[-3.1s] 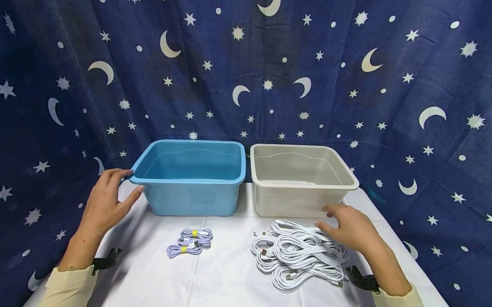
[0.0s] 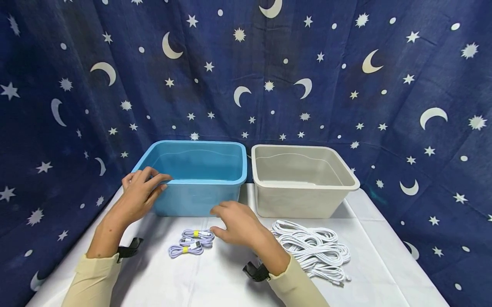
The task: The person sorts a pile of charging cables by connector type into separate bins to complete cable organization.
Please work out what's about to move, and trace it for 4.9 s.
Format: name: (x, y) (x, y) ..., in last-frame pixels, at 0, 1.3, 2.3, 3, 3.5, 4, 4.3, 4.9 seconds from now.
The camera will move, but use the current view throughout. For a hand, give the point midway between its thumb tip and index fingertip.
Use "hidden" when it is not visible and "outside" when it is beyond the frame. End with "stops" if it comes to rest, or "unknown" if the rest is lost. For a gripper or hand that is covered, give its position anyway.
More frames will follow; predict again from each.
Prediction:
coiled lavender cable with yellow tie: (198, 234) (196, 234) (197, 233) (194, 220) (197, 198) (204, 185) (209, 182) hidden
right hand: (212, 223) (193, 233) (198, 235) (195, 221) (201, 199) (209, 184) stops

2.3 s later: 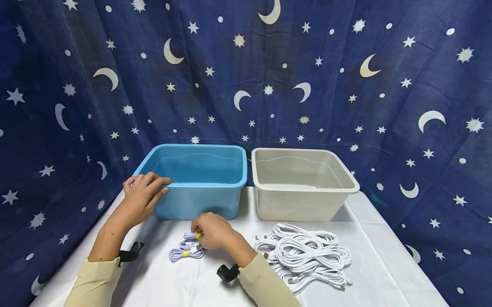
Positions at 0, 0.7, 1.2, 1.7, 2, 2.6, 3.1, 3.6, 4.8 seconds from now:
coiled lavender cable with yellow tie: (198, 235) (194, 222) (198, 201) (204, 187) (209, 185) hidden hidden hidden hidden
right hand: (198, 238) (195, 223) (201, 201) (209, 186) (214, 183) (211, 185) (200, 198) (181, 222) (187, 258)

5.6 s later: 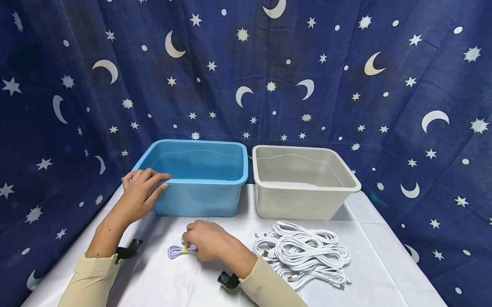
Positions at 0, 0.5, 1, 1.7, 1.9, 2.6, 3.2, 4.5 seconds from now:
coiled lavender cable with yellow tie: (184, 250) (183, 252) (182, 257) (185, 242) (186, 238) (186, 220) (189, 207) (216, 181)
right hand: (193, 251) (186, 256) (186, 257) (190, 243) (191, 239) (190, 221) (191, 206) (218, 182)

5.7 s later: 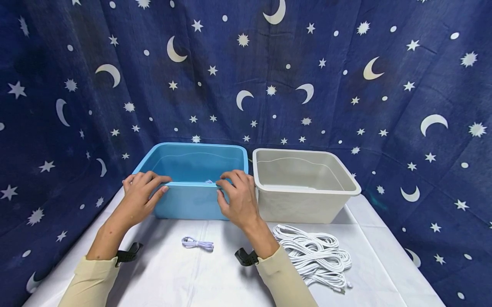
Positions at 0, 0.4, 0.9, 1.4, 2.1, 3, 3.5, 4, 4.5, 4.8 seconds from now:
right hand: (217, 187) (213, 192) (201, 201) (195, 211) (189, 234) (194, 249) (196, 246) (200, 242) (199, 238) (199, 236)

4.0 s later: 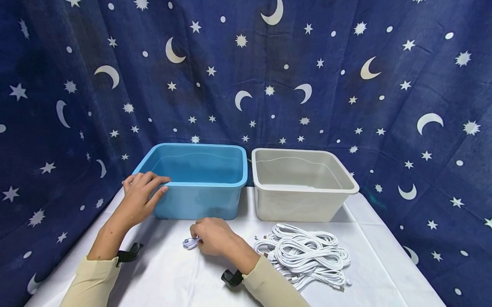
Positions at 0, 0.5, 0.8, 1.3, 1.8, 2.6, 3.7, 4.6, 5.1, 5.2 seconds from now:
coiled lavender cable without yellow tie: (194, 242) (195, 239) (195, 235) (195, 228) (190, 216) (195, 198) (212, 183) (214, 179) hidden hidden
right hand: (200, 242) (199, 237) (199, 235) (199, 229) (194, 217) (199, 199) (216, 183) stops

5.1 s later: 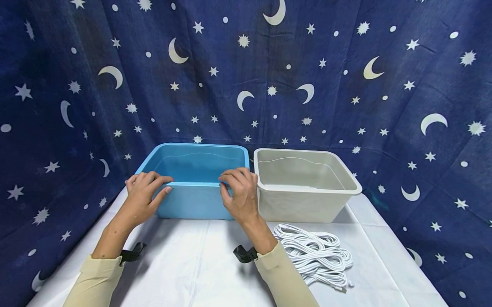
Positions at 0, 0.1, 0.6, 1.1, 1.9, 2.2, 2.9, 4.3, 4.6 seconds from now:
right hand: (221, 180) (221, 181) (223, 188) (222, 191) (239, 198) (247, 204) (261, 214) (291, 248) (303, 253)

